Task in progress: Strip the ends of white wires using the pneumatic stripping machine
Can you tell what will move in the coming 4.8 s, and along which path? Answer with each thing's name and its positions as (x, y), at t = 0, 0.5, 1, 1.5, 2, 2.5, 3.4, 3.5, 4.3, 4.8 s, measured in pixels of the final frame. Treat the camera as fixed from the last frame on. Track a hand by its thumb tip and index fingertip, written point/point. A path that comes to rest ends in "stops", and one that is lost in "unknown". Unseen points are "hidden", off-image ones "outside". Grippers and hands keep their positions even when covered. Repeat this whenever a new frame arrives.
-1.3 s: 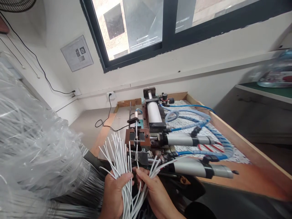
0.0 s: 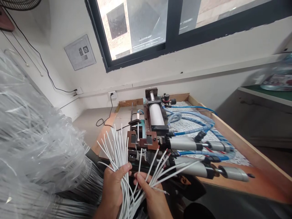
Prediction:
bundle of white wires: (121, 167) (119, 159) (127, 171) (123, 167) (126, 171) (125, 171) (125, 172) (124, 173) (125, 178) (124, 178)
bunch of stripped white wires: (154, 179) (152, 171) (152, 173) (153, 173) (151, 174) (152, 175) (151, 175) (150, 176) (159, 188) (154, 185)
left hand: (129, 165)/(128, 162) (127, 156)/(124, 154) (137, 172)/(135, 165) (132, 167)/(127, 158) (137, 174)/(134, 167) (133, 170)/(131, 167) (133, 172)/(130, 169) (132, 172)/(130, 169) (132, 178)/(131, 178) (133, 180)/(133, 176)
right hand: (137, 174)/(135, 178) (140, 161)/(140, 163) (138, 167)/(136, 168) (141, 163)/(139, 165) (137, 167)/(134, 169) (140, 164)/(138, 169) (140, 165)/(140, 173) (140, 165)/(140, 171) (143, 181)/(144, 192) (138, 176)/(137, 181)

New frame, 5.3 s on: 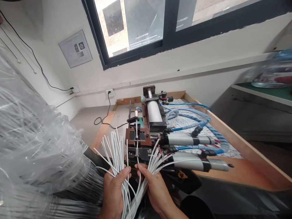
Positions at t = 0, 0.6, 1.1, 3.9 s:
bundle of white wires: (120, 168) (122, 168) (121, 163) (118, 148)
left hand: (129, 168)/(127, 166) (131, 168)/(130, 166) (129, 162)/(127, 160) (125, 143)/(127, 141)
right hand: (139, 164)/(137, 167) (135, 170)/(133, 171) (139, 163)/(138, 164) (138, 145)/(141, 138)

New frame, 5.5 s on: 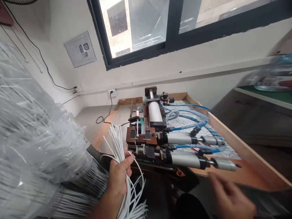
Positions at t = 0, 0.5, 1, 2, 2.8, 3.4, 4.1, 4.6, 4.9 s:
bundle of white wires: (121, 159) (117, 155) (118, 154) (122, 159) (123, 159) (122, 157) (125, 164) (126, 166) (125, 165)
bunch of stripped white wires: hidden hidden hidden (151, 168) (146, 166) (148, 165) (155, 173) (152, 170) (152, 169)
left hand: (134, 154)/(131, 154) (123, 149)/(124, 151) (124, 148)/(126, 149) (130, 157)/(129, 157) (131, 156)/(130, 156) (130, 154)/(127, 154) (133, 160)/(132, 163) (133, 162)/(134, 164) (132, 161)/(131, 163)
right hand: (209, 171)/(203, 168) (139, 160)/(135, 163) (139, 155)/(136, 159) (139, 160)/(134, 164) (134, 163)/(132, 164) (139, 156)/(139, 160) (140, 166)/(139, 173) (138, 160)/(136, 166) (139, 161)/(139, 167)

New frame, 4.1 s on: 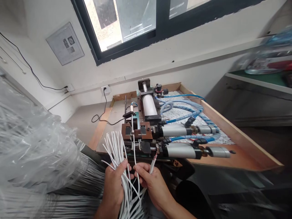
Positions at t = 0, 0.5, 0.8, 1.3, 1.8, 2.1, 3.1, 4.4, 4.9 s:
bunch of stripped white wires: (151, 170) (148, 167) (148, 166) (145, 167) (146, 161) (143, 159) (142, 164) (146, 167) (149, 168)
left hand: (128, 159)/(127, 162) (128, 161)/(130, 163) (127, 160)/(126, 162) (127, 160)/(127, 158) (124, 154)/(123, 155) (128, 158)/(127, 156) (133, 160)/(131, 161) (121, 153)/(122, 156) (121, 156)/(120, 158)
right hand: (136, 165)/(135, 171) (133, 159)/(132, 165) (135, 159)/(135, 165) (130, 164)/(129, 166) (134, 153)/(134, 156) (131, 154)/(128, 156) (131, 158)/(128, 164) (134, 162)/(133, 169) (137, 162)/(137, 172)

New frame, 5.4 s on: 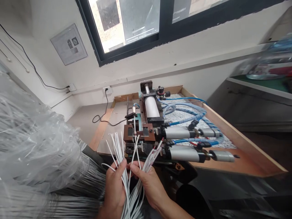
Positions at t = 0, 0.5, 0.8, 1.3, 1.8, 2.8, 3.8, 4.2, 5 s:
bundle of white wires: (121, 165) (121, 164) (122, 165) (123, 165) (121, 166) (120, 164) (120, 162) (119, 163) (118, 158)
bunch of stripped white wires: (146, 169) (149, 167) (144, 166) (149, 167) (148, 168) (151, 165) (149, 163) (146, 161) (150, 162)
left hand: (126, 160)/(126, 161) (126, 160)/(125, 161) (130, 163)/(129, 161) (128, 161)/(128, 162) (128, 162)/(127, 162) (126, 161)/(127, 165) (125, 158)/(127, 160) (125, 160)/(125, 160) (124, 155)/(124, 156)
right hand: (132, 163)/(130, 168) (137, 159)/(136, 165) (133, 158)/(131, 162) (137, 158)/(136, 162) (137, 160)/(135, 164) (140, 161)/(138, 167) (137, 157)/(138, 165) (135, 158)/(133, 162) (137, 155)/(136, 159)

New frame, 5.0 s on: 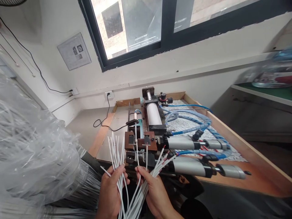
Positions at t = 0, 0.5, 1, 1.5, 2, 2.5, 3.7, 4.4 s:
bunch of stripped white wires: (152, 174) (147, 175) (152, 179) (151, 178) (152, 180) (152, 175) (149, 177) (153, 177)
left hand: (124, 165)/(124, 166) (126, 168)/(126, 166) (126, 169)/(126, 170) (126, 168)/(126, 169) (126, 168)/(126, 168) (125, 167)/(125, 168) (127, 170)/(129, 168) (127, 168)/(129, 173)
right hand: (138, 166)/(137, 170) (134, 169)/(131, 169) (138, 173)/(137, 178) (137, 171)/(137, 178) (138, 172)/(137, 178) (137, 171)/(138, 179) (136, 173)/(134, 177) (140, 173)/(141, 181)

